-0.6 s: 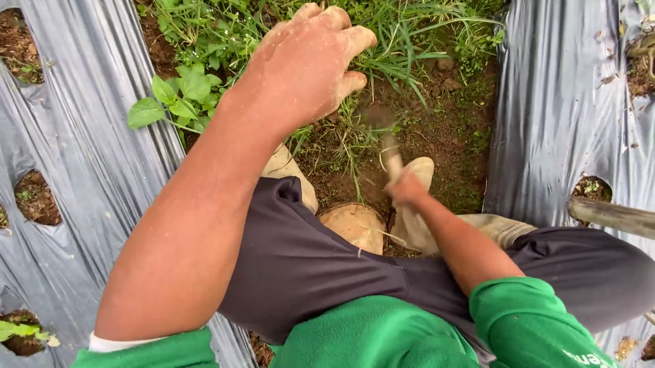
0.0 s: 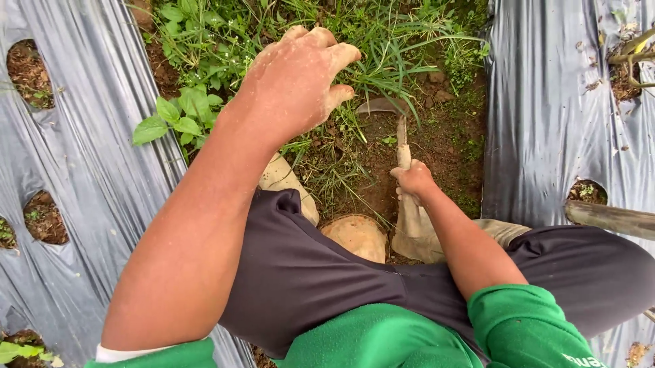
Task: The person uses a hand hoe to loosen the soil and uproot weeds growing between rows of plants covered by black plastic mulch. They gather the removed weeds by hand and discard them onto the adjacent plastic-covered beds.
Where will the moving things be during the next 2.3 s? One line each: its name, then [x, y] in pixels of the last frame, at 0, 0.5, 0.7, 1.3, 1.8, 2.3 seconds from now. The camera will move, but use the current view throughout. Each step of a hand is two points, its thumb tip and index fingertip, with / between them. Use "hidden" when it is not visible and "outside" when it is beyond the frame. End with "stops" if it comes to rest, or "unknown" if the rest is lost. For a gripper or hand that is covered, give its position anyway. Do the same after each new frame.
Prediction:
hand hoe with wooden handle: [404, 156] [375, 134] [371, 141] [368, 138] [384, 128] [411, 112]
left hand: [347, 92]/[354, 54] [322, 83]/[324, 42] [322, 83]/[324, 40] [321, 84]/[324, 44] stops
right hand: [395, 172]/[403, 172] [365, 147]/[370, 145] [365, 146]/[366, 144] [364, 140]/[368, 143] [380, 137]/[383, 138] [397, 118]/[395, 126]

